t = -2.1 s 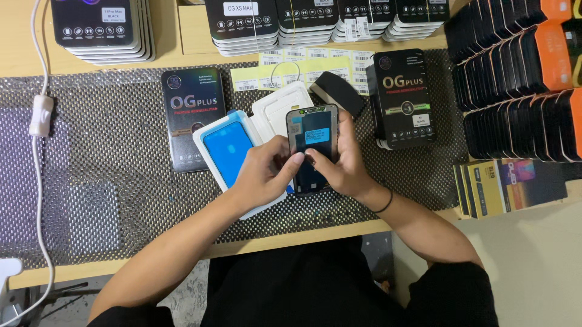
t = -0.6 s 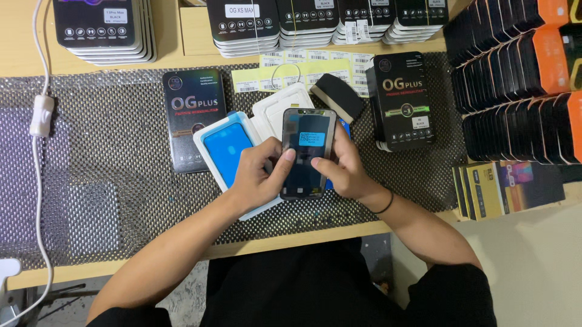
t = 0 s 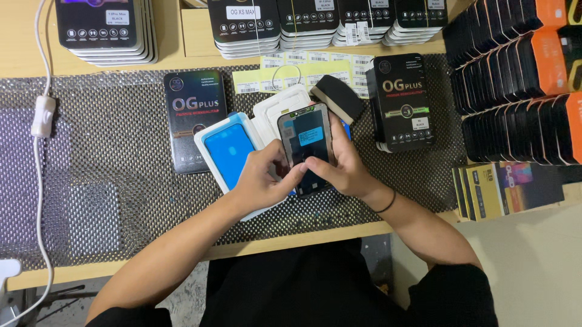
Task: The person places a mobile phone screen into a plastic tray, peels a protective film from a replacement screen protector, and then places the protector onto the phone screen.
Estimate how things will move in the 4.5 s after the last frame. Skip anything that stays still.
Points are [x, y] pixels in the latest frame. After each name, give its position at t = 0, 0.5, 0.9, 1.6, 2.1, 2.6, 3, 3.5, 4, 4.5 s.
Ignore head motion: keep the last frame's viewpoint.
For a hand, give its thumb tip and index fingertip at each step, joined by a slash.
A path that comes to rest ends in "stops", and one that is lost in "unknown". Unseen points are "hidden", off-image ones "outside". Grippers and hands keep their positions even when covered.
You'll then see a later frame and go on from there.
black phone screen assembly: [307, 151] [309, 152] [311, 151] [310, 151] [310, 150] [310, 148] [311, 149] [312, 147] [318, 146] [319, 145]
left hand: [308, 167]/[288, 170] [308, 169]/[290, 169] [302, 171]/[292, 169] [299, 166]/[292, 168] [295, 162]/[292, 166] [289, 155]/[290, 164] [296, 158]/[293, 169] [301, 159]/[294, 166] [290, 147]/[298, 167] [290, 148]/[297, 168]
right hand: [308, 161]/[311, 104] [307, 155]/[310, 106] [309, 161]/[314, 108] [308, 164]/[314, 112] [310, 153]/[313, 108] [316, 153]/[319, 104] [297, 153]/[313, 106] [298, 150]/[323, 101] [307, 144]/[326, 108] [304, 146]/[327, 105]

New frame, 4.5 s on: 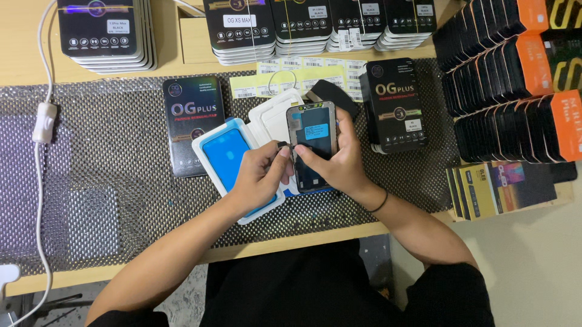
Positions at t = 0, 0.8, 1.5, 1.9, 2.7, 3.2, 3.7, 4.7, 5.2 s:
black phone screen assembly: [314, 147] [318, 148] [314, 151] [318, 149] [313, 150] [314, 149] [305, 151] [315, 131] [291, 122]
left hand: [286, 150]/[294, 170] [275, 155]/[295, 170] [287, 156]/[297, 162] [218, 102]/[166, 85] [218, 109]/[160, 85] [294, 159]/[293, 148] [295, 152]/[283, 168] [320, 191]/[306, 139] [263, 146]/[281, 134]
right hand: [300, 148]/[321, 108] [302, 147]/[315, 120] [300, 148]/[309, 119] [304, 145]/[314, 121] [298, 149]/[307, 122] [306, 141]/[312, 119] [310, 142]/[307, 117] [327, 131]/[334, 105] [323, 137]/[330, 104]

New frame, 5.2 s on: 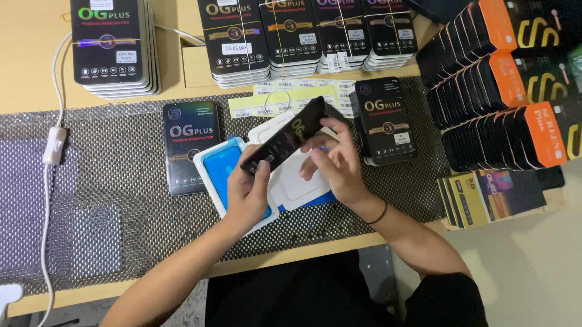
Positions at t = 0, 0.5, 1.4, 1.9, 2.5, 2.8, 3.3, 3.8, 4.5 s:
black phone screen assembly: [286, 138] [295, 136] [308, 162] [311, 168] [316, 166] [315, 165] [308, 157] [287, 134] [252, 116]
clear OG Plus protective film: [286, 138] [295, 136] [308, 162] [311, 168] [317, 166] [315, 165] [308, 157] [294, 152] [299, 165]
left hand: [260, 161]/[277, 150] [282, 163]/[285, 150] [307, 192]/[310, 171] [309, 206]/[306, 180] [304, 194]/[313, 171] [310, 200]/[313, 168] [312, 193]/[308, 161] [300, 175]/[286, 143] [280, 160]/[256, 127]
right hand: [316, 151]/[322, 121] [320, 139]/[321, 126] [330, 134]/[333, 112] [335, 138]/[333, 123] [350, 136]/[354, 119] [348, 134]/[353, 121] [341, 130]/[340, 125] [326, 146]/[326, 143] [346, 154]/[346, 149]

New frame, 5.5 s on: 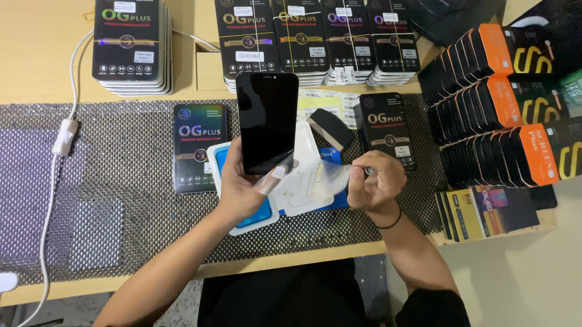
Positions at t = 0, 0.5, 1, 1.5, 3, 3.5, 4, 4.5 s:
black phone screen assembly: [267, 124] [269, 124] [270, 124] [268, 124] [259, 115] [260, 110] stops
clear OG Plus protective film: [307, 181] [307, 180] [308, 180] [308, 180] [304, 170] [291, 178] [284, 189] [277, 196]
left hand: [278, 169]/[256, 135] [281, 169]/[259, 136] [279, 168]/[259, 136] [289, 172]/[266, 137] [274, 159]/[256, 124] [266, 157]/[255, 119] [266, 156]/[258, 118] [267, 159]/[259, 128]
right hand: [354, 168]/[352, 164] [351, 166]/[352, 164] [351, 166]/[351, 164] [352, 166]/[352, 163] [351, 168]/[350, 164] [328, 187]/[327, 189] [295, 216]/[296, 214] [287, 234]/[285, 235]

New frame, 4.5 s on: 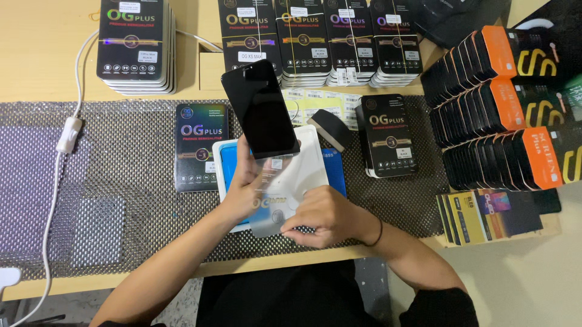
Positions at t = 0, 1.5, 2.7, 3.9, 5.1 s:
black phone screen assembly: [260, 110] [269, 113] [321, 154] [236, 104] [264, 116]
clear OG Plus protective film: [275, 195] [274, 201] [324, 171] [263, 147] [266, 132]
white hinged plastic tray with blue insert: [271, 178] [271, 178] [271, 178] [274, 179] [392, 114]
left hand: [266, 159]/[258, 127] [279, 160]/[271, 134] [298, 190]/[316, 163] [253, 143]/[242, 120] [271, 153]/[263, 129]
right hand: [285, 233]/[282, 234] [279, 239]/[276, 241] [364, 147]/[361, 148] [308, 159]/[325, 159] [433, 118]/[432, 130]

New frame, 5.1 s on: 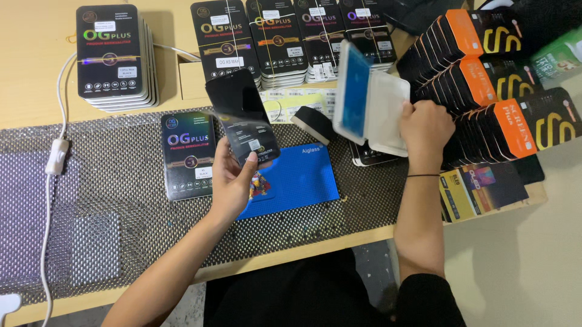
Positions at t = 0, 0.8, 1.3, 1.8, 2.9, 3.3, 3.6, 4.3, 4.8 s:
black phone screen assembly: [243, 118] [266, 140] [280, 154] [285, 168] [290, 169] stops
clear OG Plus protective film: [246, 133] [275, 171] [277, 168] [285, 168] [290, 169] stops
black squeegee with felt edge: [314, 124] [314, 124] [314, 124] [314, 124] [307, 129] [303, 139] [311, 167] [306, 194] [302, 196]
left hand: [255, 153]/[245, 131] [275, 166]/[265, 152] [278, 168]/[279, 168] [277, 184]/[274, 194] [276, 178]/[267, 179] [267, 154]/[267, 152] [284, 134]/[277, 127] [288, 137]/[283, 133] [289, 130]/[283, 131]
right hand: [410, 105]/[411, 116] [299, 160]/[291, 155] [303, 163]/[295, 158] [310, 160]/[309, 163] [306, 139]/[317, 120] [308, 152]/[308, 141] [325, 168]/[321, 160] [341, 197]/[314, 198] [339, 196]/[315, 198]

